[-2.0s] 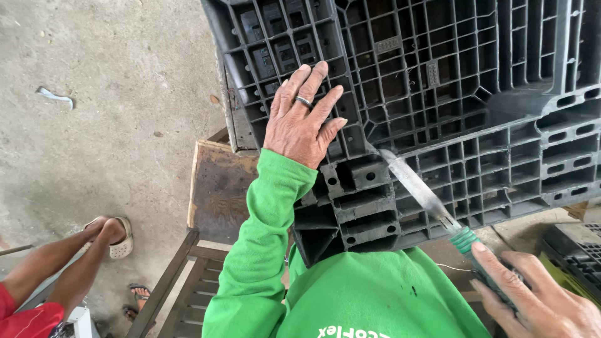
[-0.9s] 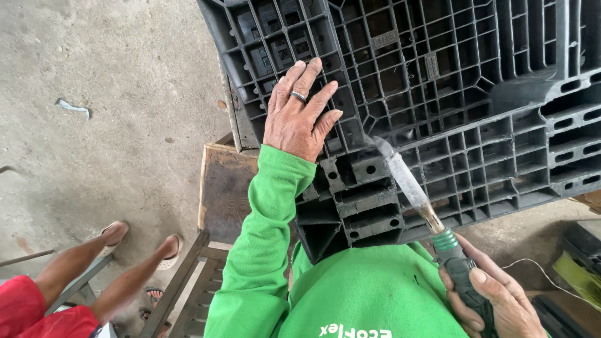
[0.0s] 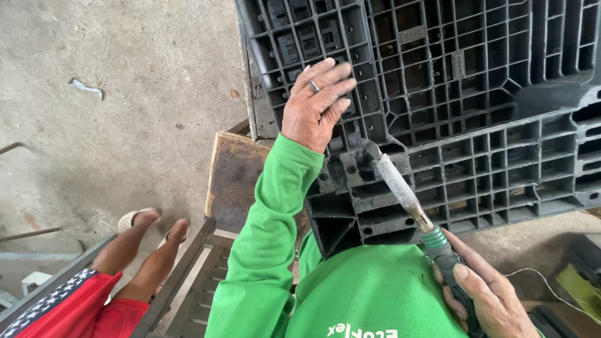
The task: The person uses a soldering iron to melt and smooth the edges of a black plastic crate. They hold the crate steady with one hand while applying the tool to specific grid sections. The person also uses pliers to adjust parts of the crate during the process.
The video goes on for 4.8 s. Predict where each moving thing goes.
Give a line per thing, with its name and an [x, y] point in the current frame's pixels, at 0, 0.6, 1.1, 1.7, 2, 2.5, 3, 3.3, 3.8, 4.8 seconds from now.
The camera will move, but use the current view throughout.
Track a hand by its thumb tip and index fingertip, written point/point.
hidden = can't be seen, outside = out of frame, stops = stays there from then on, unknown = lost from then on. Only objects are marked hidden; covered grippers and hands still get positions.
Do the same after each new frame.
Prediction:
green-handled soldering iron: [429, 231] [427, 237] [421, 238] [441, 251] [437, 246] [436, 232] [421, 232] [422, 226] [506, 198] outside
left hand: [351, 101]/[354, 80] [335, 114]/[333, 88] [336, 115]/[332, 90] [334, 114]/[330, 90] [336, 132]/[332, 118] [342, 200]/[336, 188] [346, 196]/[339, 183] [353, 208]/[356, 186] [524, 270]/[515, 230] outside
right hand: [460, 268]/[449, 240] [447, 303]/[438, 255] [441, 313]/[431, 250] [456, 303]/[455, 267] [449, 298]/[451, 259] [443, 283]/[456, 247] [428, 282]/[441, 242] [430, 277]/[444, 237] [530, 274]/[530, 226] outside

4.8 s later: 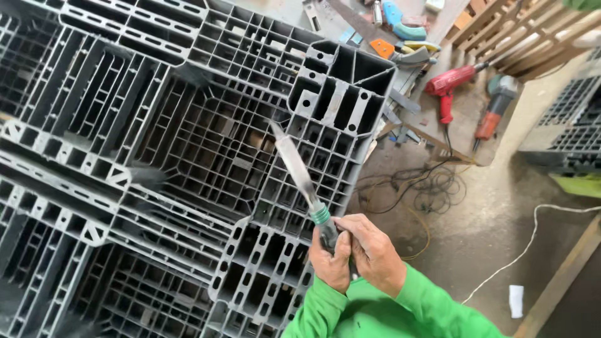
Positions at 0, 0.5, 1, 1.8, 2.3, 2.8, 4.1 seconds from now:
green-handled soldering iron: [317, 208] [351, 118] [360, 68] [342, 57] [301, 140] [273, 241] outside
metal slip-joint pliers: hidden [402, 32] outside [376, 30] outside [338, 196] outside
left hand: [345, 239]/[340, 226] [381, 138]/[372, 132] [389, 71]/[375, 73] [372, 57]/[363, 66] [333, 141]/[321, 138] [314, 250]/[302, 243] outside
right hand: [348, 237]/[339, 221] [423, 115]/[420, 103] [402, 13]/[397, 2] [386, 36]/[385, 35] outside [345, 191]/[352, 195] outside

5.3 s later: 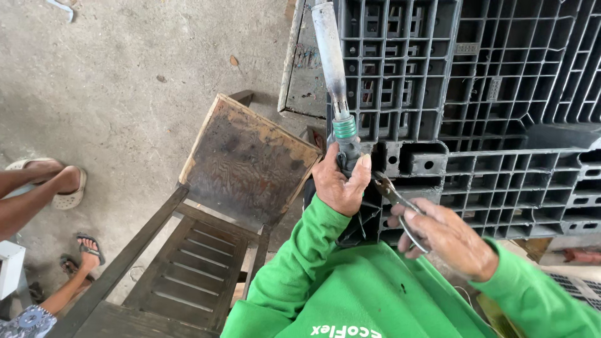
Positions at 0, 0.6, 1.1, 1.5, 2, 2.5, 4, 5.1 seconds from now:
green-handled soldering iron: [344, 121] [333, 115] [333, 111] [333, 113] [333, 110] [333, 108] [344, 139] [426, 242]
metal slip-joint pliers: [401, 206] [404, 185] [398, 165] [401, 178] [393, 186] [395, 178] [486, 216] [484, 190]
left hand: [368, 157]/[357, 143] [359, 147]/[349, 140] [355, 142]/[341, 130] [357, 144]/[346, 135] [358, 142]/[350, 136] [357, 142]/[347, 134] [359, 179]/[359, 165] [400, 286]/[403, 273]
right hand: [410, 213]/[394, 211] [395, 173]/[406, 193] [400, 154]/[420, 167] [395, 176]/[400, 196] [386, 188]/[392, 197] [396, 179]/[400, 192] [478, 238]/[489, 230] [428, 265]/[411, 249]

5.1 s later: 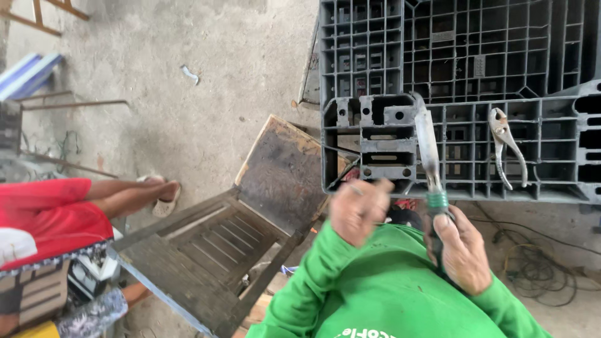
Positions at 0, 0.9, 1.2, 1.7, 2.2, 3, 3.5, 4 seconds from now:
green-handled soldering iron: [436, 193] [336, 178] [325, 171] [323, 173] [320, 171] stops
left hand: [382, 198]/[387, 188] [357, 121]/[379, 83] [352, 123]/[378, 86] [351, 121]/[378, 85] [351, 120]/[379, 84] [346, 119]/[380, 83] stops
right hand: [438, 215]/[425, 206] [330, 196]/[314, 197] [313, 184]/[300, 183] [308, 186]/[297, 184] [294, 184]/[292, 182] [291, 175]/[288, 182] [295, 182]/[291, 184] [288, 181]/[288, 184]

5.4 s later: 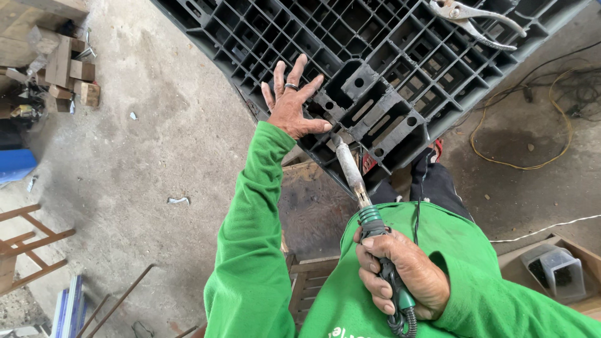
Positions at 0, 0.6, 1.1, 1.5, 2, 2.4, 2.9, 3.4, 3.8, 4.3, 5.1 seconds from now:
green-handled soldering iron: [367, 209] [364, 206] [360, 204] [363, 200] [368, 193] [368, 191] [369, 185] [368, 187] [365, 186] [379, 199] [428, 143]
left hand: [332, 135]/[323, 82] [332, 132]/[323, 79] [330, 132]/[323, 79] [331, 126]/[323, 72] [332, 122]/[323, 70] [333, 121]/[322, 70] [330, 120]/[319, 67] [330, 118]/[319, 66] [330, 119]/[317, 67] [323, 110]/[321, 67] [294, 98]/[291, 76]
right hand: [371, 241]/[359, 239] [364, 241]/[357, 238] [359, 238]/[351, 237] [365, 228]/[356, 231] [373, 218]/[355, 221] [370, 216]/[356, 217] [374, 209]/[356, 210] [373, 209]/[357, 213] [371, 211]/[353, 213] [384, 223]/[369, 227] [458, 174]/[442, 129]

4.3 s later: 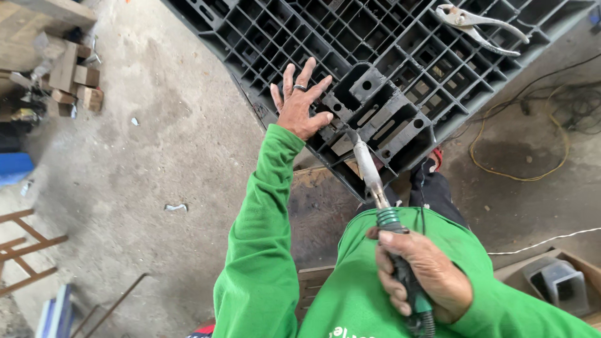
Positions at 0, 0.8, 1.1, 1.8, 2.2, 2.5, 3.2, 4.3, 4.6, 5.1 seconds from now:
green-handled soldering iron: [385, 211] [433, 159] [436, 150] [446, 134] [455, 136] [449, 133] [458, 122] [442, 146] [429, 148] [430, 160]
left hand: [331, 123]/[332, 81] [304, 109]/[303, 88] [298, 110]/[294, 87] [305, 108]/[271, 97] [309, 106]/[270, 94] [310, 104]/[271, 90] [313, 102]/[271, 90] [307, 102]/[269, 91] stops
right hand: [390, 234]/[374, 238] [462, 191]/[446, 147] [470, 173]/[441, 138] [480, 148]/[452, 121] [494, 154]/[467, 125] [482, 151]/[450, 115] [503, 138]/[465, 108] [469, 138]/[481, 174] [452, 142]/[458, 178] [454, 152]/[454, 187]

